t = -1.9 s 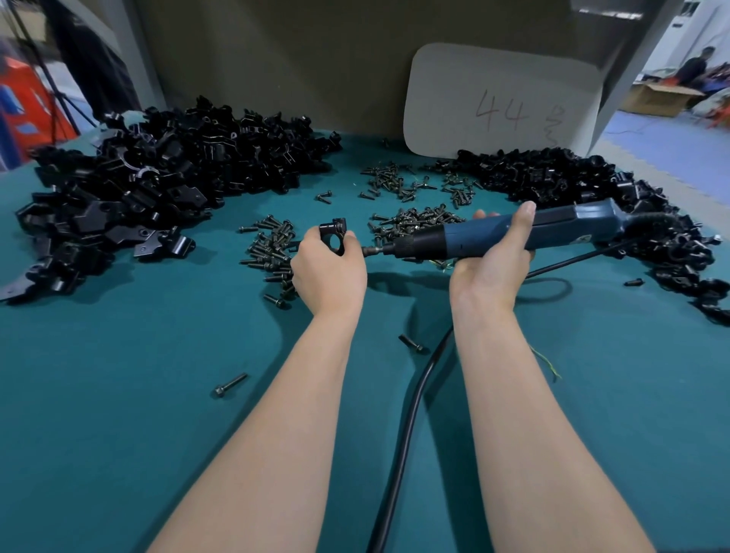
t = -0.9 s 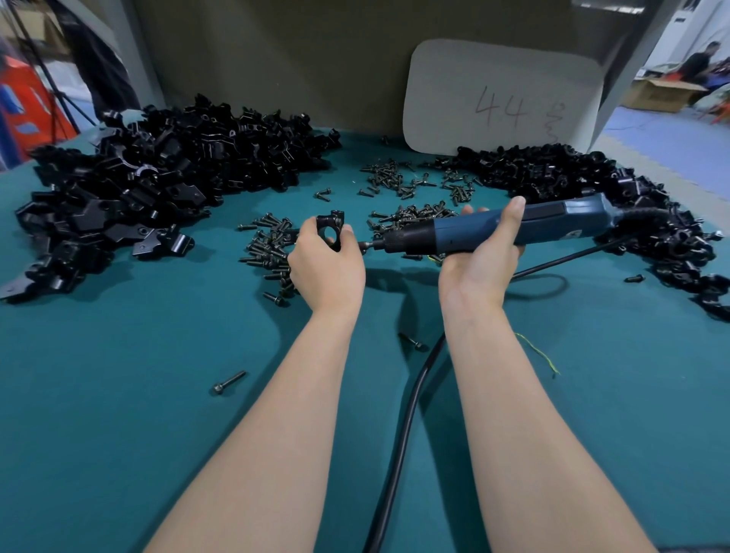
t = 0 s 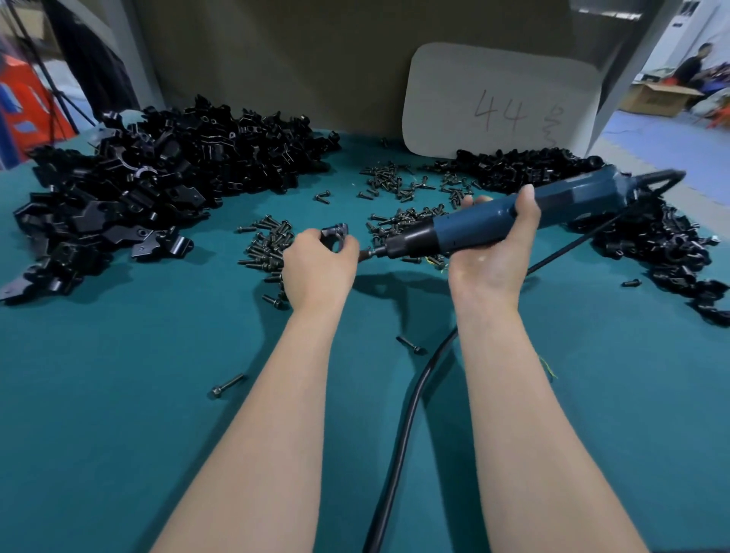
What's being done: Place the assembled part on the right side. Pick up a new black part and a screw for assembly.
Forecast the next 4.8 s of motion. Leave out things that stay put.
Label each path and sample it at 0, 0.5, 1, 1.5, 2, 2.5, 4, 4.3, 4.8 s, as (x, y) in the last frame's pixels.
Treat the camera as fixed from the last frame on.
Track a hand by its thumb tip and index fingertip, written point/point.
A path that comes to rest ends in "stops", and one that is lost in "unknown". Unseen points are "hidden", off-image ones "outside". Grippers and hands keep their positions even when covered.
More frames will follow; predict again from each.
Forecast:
blue electric screwdriver: (500, 219) (498, 250) (472, 261) (522, 250) stops
black ring clamp with bracket arm: (333, 237) (349, 226) (372, 228) (429, 221) (602, 307) (607, 337) (645, 338) stops
black ring clamp with bracket arm: hidden hidden hidden hidden hidden hidden (401, 194) (539, 215) (555, 213)
left hand: (347, 232)/(338, 245) (370, 229)/(347, 208) (388, 224)/(376, 198) (430, 238)/(395, 182) (591, 270)/(589, 274) (590, 273)/(602, 277) (416, 198)/(383, 160) (541, 233)/(558, 222) (571, 213)/(574, 211)
right hand: (513, 187)/(497, 193) (485, 226)/(567, 234) (461, 241)/(491, 239) (447, 212)/(434, 228) (648, 300)/(627, 316) (654, 297)/(654, 284) (430, 190)/(423, 204) (600, 225)/(586, 218) (581, 249)/(590, 245)

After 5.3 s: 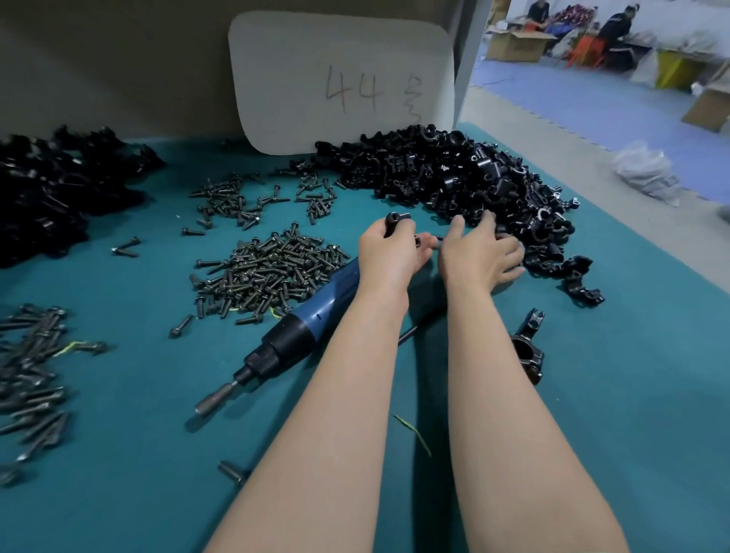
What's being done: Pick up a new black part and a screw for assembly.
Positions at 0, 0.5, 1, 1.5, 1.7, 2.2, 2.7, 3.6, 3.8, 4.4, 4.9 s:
black ring clamp with bracket arm: (396, 223) (248, 239) (110, 322) (129, 318) (101, 321) outside outside (141, 333) (138, 333) (125, 331) (134, 326)
long dark screw: outside outside outside outside outside hidden hidden (172, 309) (167, 310) hidden hidden
left hand: (406, 226)/(414, 223) (275, 233)/(255, 230) (124, 311)/(114, 302) (160, 320)/(151, 303) (118, 310)/(113, 300) outside outside (164, 325)/(153, 333) (156, 325)/(146, 335) (142, 327)/(134, 327) (153, 317)/(142, 318)
right hand: (462, 219)/(484, 217) (298, 250)/(266, 243) (136, 305)/(149, 287) (136, 325)/(150, 300) (131, 312)/(145, 300) outside outside/(3, 431) (164, 311)/(161, 302) (158, 315)/(161, 309) (137, 313)/(143, 312) (131, 295)/(179, 321)

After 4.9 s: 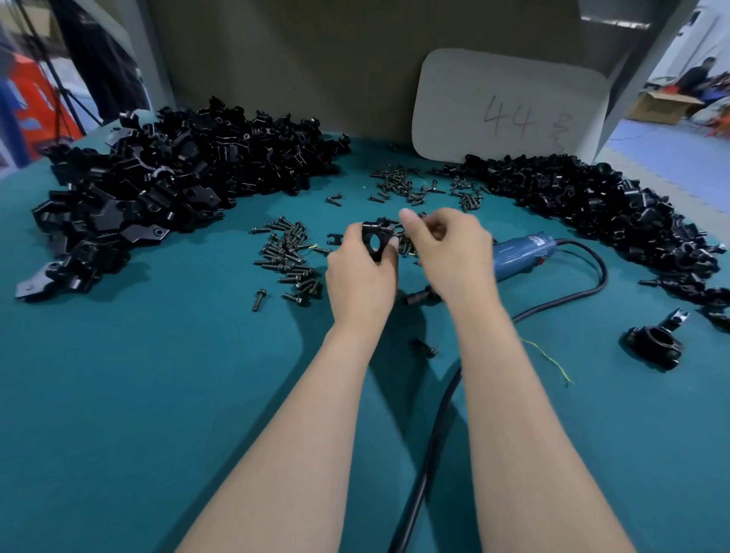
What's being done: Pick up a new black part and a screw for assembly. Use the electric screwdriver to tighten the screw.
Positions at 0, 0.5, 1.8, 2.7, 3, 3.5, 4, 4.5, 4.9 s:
blue electric screwdriver: (508, 259) (508, 259) (508, 259) (508, 259) (508, 259) (508, 259) (486, 265) (508, 227) (519, 249)
black ring clamp with bracket arm: (374, 236) (355, 236) (349, 224) (352, 229) (350, 231) (354, 234) (353, 234) (349, 237) (365, 246)
short dark screw: (423, 348) hidden (379, 240) (382, 240) (383, 240) hidden hidden hidden hidden
left hand: (391, 231)/(378, 233) (365, 225)/(370, 237) (367, 216)/(365, 220) (372, 225)/(374, 227) (364, 217)/(370, 228) (369, 222)/(376, 235) (372, 228)/(371, 237) (366, 231)/(354, 235) (374, 250)/(359, 254)
right hand: (400, 208)/(413, 235) (405, 300)/(407, 309) (386, 219)/(384, 255) (379, 228)/(387, 250) (388, 216)/(390, 252) (384, 227)/(384, 232) (470, 249)/(534, 243) (499, 231)/(508, 233) (572, 217)/(532, 222)

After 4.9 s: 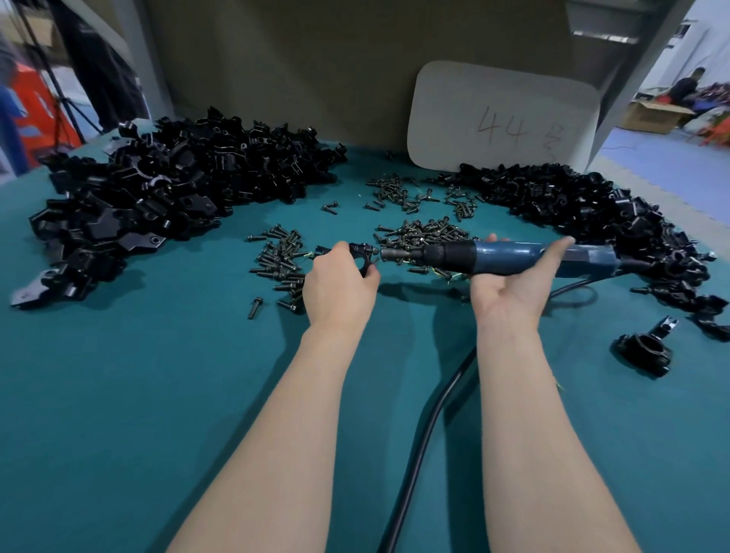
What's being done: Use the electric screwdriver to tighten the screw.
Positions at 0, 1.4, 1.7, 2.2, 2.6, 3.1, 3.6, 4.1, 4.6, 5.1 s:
blue electric screwdriver: (508, 258) (504, 253) (501, 252) (497, 253) (493, 246) (514, 244) (501, 242) (500, 240) (513, 215) (512, 212)
black ring clamp with bracket arm: (359, 254) (358, 255) (358, 256) (358, 256) (357, 268) (352, 259) (333, 238) (333, 240) (336, 249) (334, 248)
left hand: (368, 258)/(353, 261) (368, 258)/(350, 269) (367, 257)/(350, 265) (368, 256)/(350, 265) (365, 271)/(348, 284) (364, 262)/(356, 277) (346, 230)/(350, 238) (347, 226)/(342, 238) (346, 241)/(351, 259) (345, 239)/(350, 256)
right hand: (562, 226)/(523, 231) (551, 232)/(519, 232) (545, 233)/(514, 232) (544, 233)/(512, 233) (539, 221)/(505, 219) (576, 225)/(532, 216) (552, 218)/(512, 212) (551, 216)/(516, 209) (538, 195)/(524, 190) (534, 193)/(519, 187)

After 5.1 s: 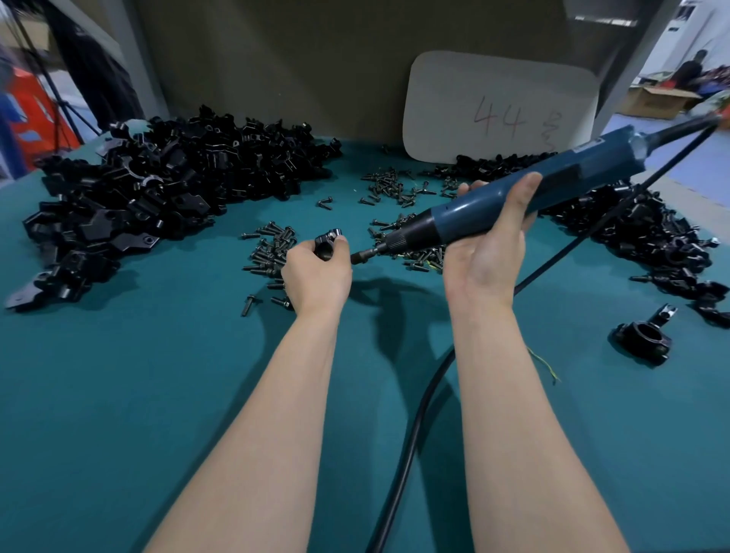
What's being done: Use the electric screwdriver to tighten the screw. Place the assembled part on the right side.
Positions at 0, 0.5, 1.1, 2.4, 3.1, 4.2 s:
blue electric screwdriver: (502, 202) (524, 221) (457, 263) (463, 270) (482, 259) (483, 261)
black ring clamp with bracket arm: (326, 244) (340, 247) (340, 231) (348, 233) (335, 245) (336, 246)
left hand: (337, 234)/(343, 251) (353, 240)/(350, 261) (350, 223)/(353, 223) (362, 226)/(360, 227) (345, 233)/(346, 240) (346, 236)/(347, 242)
right hand: (525, 182)/(511, 177) (581, 187)/(523, 191) (438, 250)/(468, 236) (453, 251)/(508, 243) (522, 214)/(497, 228) (519, 225)/(517, 233)

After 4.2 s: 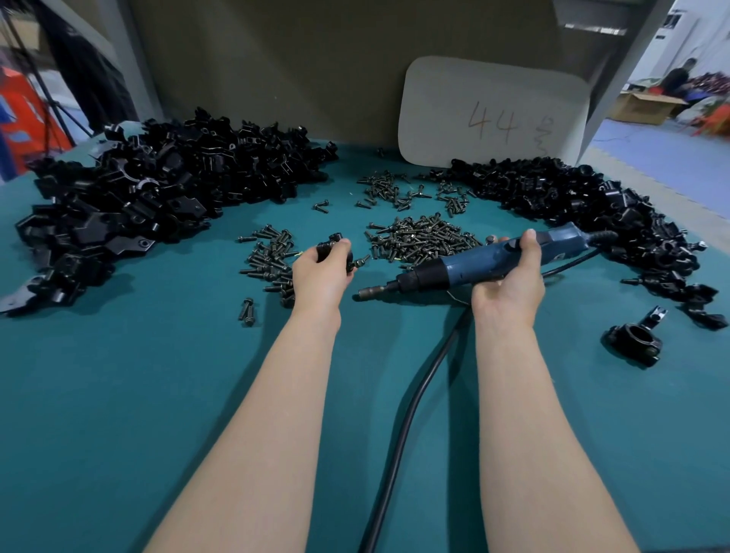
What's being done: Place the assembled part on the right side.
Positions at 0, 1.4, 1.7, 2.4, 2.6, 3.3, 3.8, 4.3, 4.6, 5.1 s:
blue electric screwdriver: (479, 265) (495, 261) (486, 258) (484, 255) (482, 256) (483, 258) (478, 268) (465, 258) (464, 257) (461, 266)
black ring clamp with bracket arm: (333, 250) (333, 249) (331, 249) (330, 247) (328, 247) (328, 247) (317, 240) stops
left hand: (343, 239)/(344, 246) (345, 236)/(347, 249) (345, 238)/(346, 247) (342, 234)/(342, 242) (341, 234)/(341, 244) (338, 232)/(337, 242) (339, 239)/(328, 235) (348, 248)/(337, 238) (346, 242)/(335, 233) (347, 242)/(336, 232)
right hand: (515, 229)/(513, 237) (531, 225)/(520, 239) (526, 222)/(516, 234) (511, 226)/(506, 233) (512, 227)/(506, 236) (514, 229)/(506, 237) (505, 220)/(509, 254) (466, 237)/(478, 244) (469, 234)/(482, 242) (470, 236)/(534, 261)

